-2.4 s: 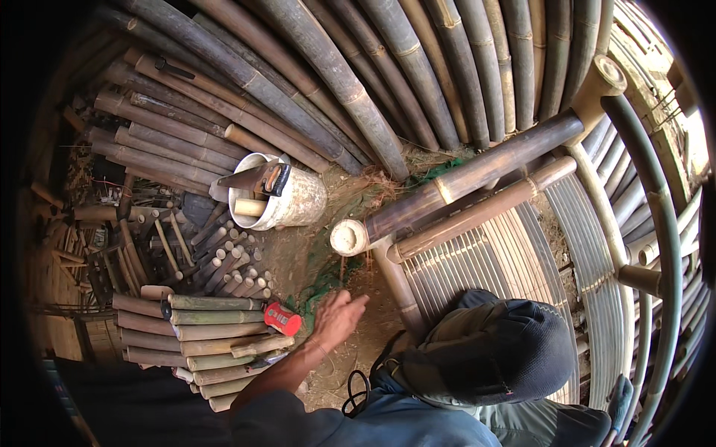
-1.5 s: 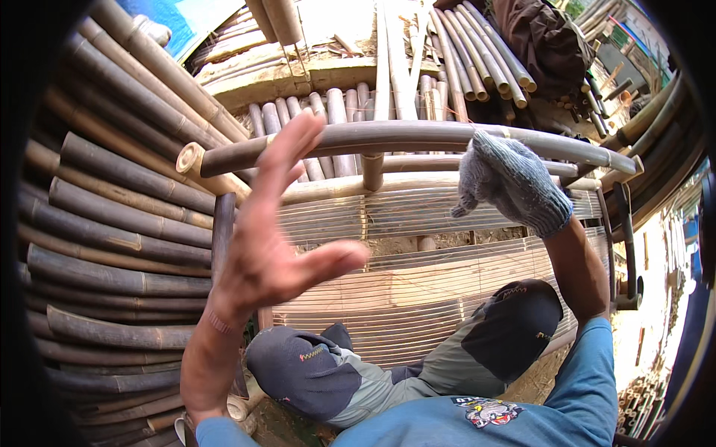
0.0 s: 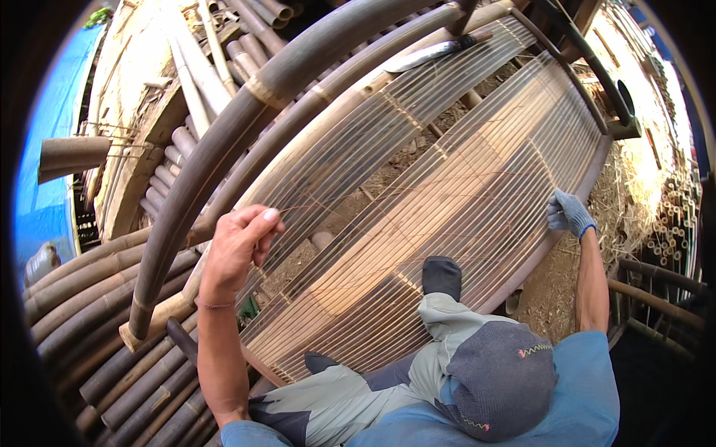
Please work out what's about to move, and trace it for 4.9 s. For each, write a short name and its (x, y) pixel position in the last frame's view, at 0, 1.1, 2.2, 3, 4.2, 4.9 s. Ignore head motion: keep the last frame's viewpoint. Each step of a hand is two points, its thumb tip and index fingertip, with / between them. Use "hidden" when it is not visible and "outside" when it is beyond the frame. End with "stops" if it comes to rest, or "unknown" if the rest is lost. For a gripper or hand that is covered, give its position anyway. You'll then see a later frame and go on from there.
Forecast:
thin copper wire: (408, 192) (399, 213) (442, 210) (428, 200) (420, 199) (430, 200)
left hand: (270, 214)/(276, 232) (215, 225)/(231, 222) unknown
right hand: (555, 189)/(557, 200) (422, 266)/(413, 262) (640, 135)/(639, 134) (471, 244)/(475, 208) (426, 258)/(423, 248) (461, 217)/(469, 214)

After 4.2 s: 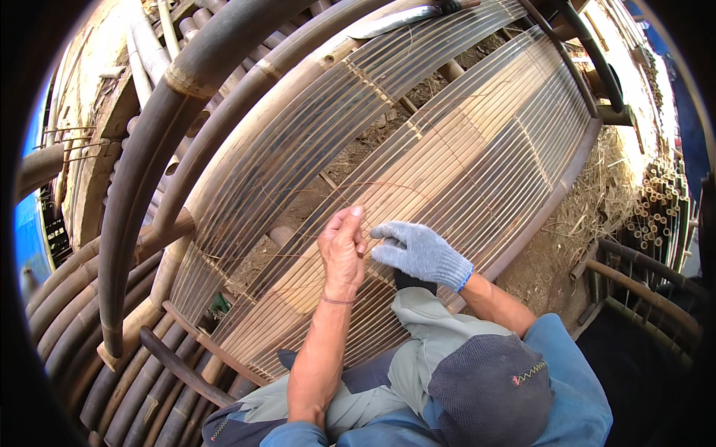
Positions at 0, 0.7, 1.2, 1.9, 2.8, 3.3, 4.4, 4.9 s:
thin copper wire: (378, 184) (389, 185) (410, 208) (470, 214) (619, 346) hidden hidden hidden
left hand: (355, 210)/(358, 209) (332, 215)/(333, 215) (402, 207)/(402, 208) (369, 211)/(366, 217) (585, 421)/(520, 347) unknown
right hand: (386, 250)/(382, 238) (425, 200)/(435, 197) (422, 220)/(411, 219) (637, 250)/(621, 195) (649, 317)/(676, 286) unknown

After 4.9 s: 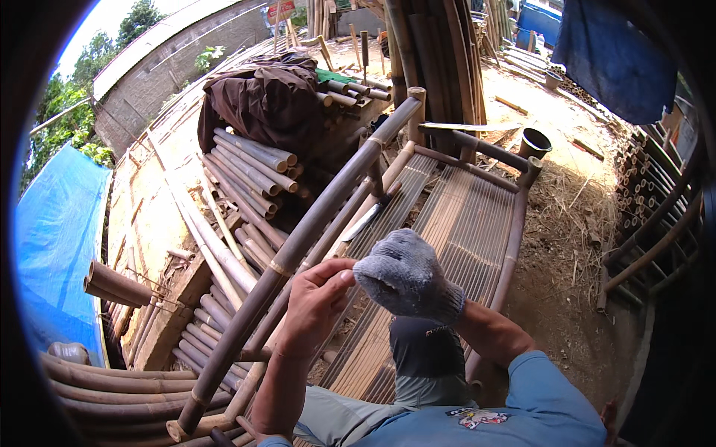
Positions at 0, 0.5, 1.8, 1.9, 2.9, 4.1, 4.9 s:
thin copper wire: (355, 272) (347, 260) (403, 229) (398, 239) hidden hidden (398, 319)
left hand: (344, 274)/(354, 268) (349, 265)/(352, 256) (331, 265)/(328, 272) (319, 267)/(318, 279) outside (81, 394)/(87, 388) (275, 382)/(252, 357)
right hand: (367, 273)/(369, 268) (363, 270)/(361, 259) (530, 190)/(508, 176) (549, 177)/(533, 164) (329, 286)/(321, 283) (226, 348)/(228, 356) (385, 266)/(390, 269)

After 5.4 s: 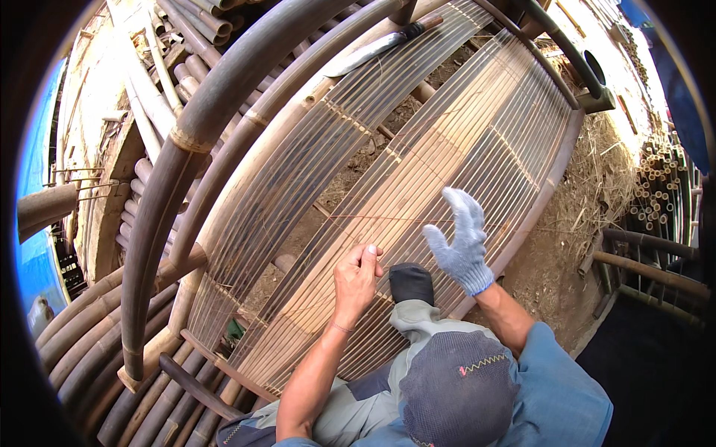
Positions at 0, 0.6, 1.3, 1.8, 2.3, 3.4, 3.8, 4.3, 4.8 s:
thin copper wire: (397, 238) (415, 260) (412, 240) (324, 233) (367, 234) (385, 250) (394, 254) (394, 268) (387, 253)
left hand: (375, 249)/(380, 256) (385, 286)/(374, 291) (393, 254)/(387, 261) (191, 267)/(200, 273) (221, 265)/(225, 259) (354, 242)/(356, 236) (365, 245)/(369, 242) (362, 249)/(366, 246) (381, 253)/(384, 252)
right hand: (427, 231)/(444, 194) (509, 165)/(491, 161) (440, 240)/(445, 248) (576, 172)/(578, 176) (560, 149)/(559, 147) (439, 311)/(438, 307) (446, 319)/(446, 316) (456, 322)/(459, 321) (389, 263)/(390, 245)

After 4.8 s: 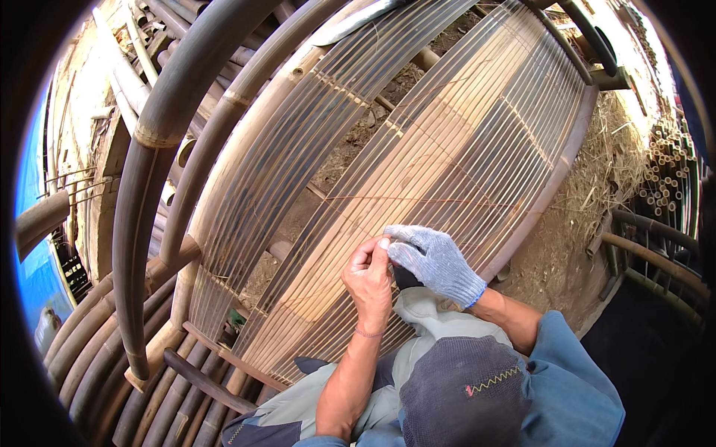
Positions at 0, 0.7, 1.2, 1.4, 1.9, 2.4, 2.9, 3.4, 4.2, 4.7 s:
thin copper wire: (389, 239) (396, 239) (392, 234) (406, 229) (399, 178) (414, 139) (395, 153) (412, 130) (416, 145) (411, 141)
left hand: (382, 240)/(386, 237) (390, 250)/(392, 244) (394, 237)/(387, 220) (399, 228)/(395, 218) (307, 220)/(307, 219) (354, 211)/(357, 213) (373, 199)/(376, 200) (404, 128)/(405, 130) (415, 150)/(417, 153) (405, 145)/(405, 147)
right hand: (392, 252)/(392, 230) (400, 247)/(391, 221) (397, 246)/(390, 235) (399, 242)/(396, 236) (474, 217)/(482, 184) (439, 95)/(433, 85) (426, 93)/(433, 96) (412, 130)/(417, 146) (411, 130)/(411, 138) (415, 127)/(416, 139)

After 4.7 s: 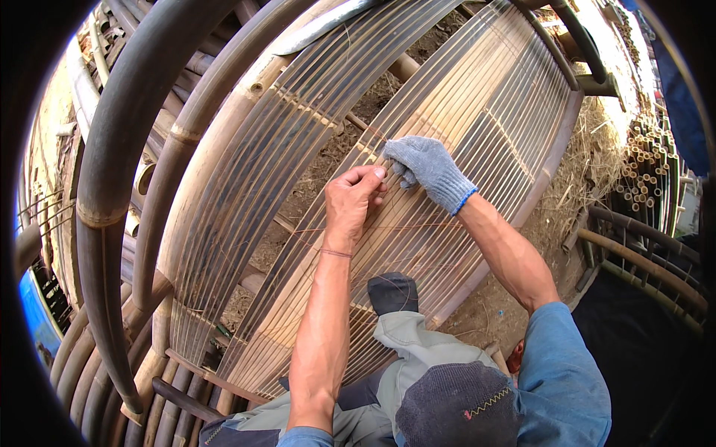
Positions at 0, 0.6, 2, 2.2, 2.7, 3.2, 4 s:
thin copper wire: (385, 163) (384, 166) (395, 194) (397, 207) (383, 260) (408, 293) (386, 279)
left hand: (378, 169)/(378, 168) (376, 171)/(378, 173) (366, 189)/(370, 195) (383, 196)/(380, 199) (387, 262)/(380, 272) (383, 302)/(384, 310) (382, 287)/(375, 277)
right hand: (390, 147)/(390, 159) (389, 151)/(391, 162) (460, 232)/(422, 211) (429, 250)/(411, 208) (392, 270)/(379, 249) (433, 289)/(437, 288) (395, 278)/(396, 271)

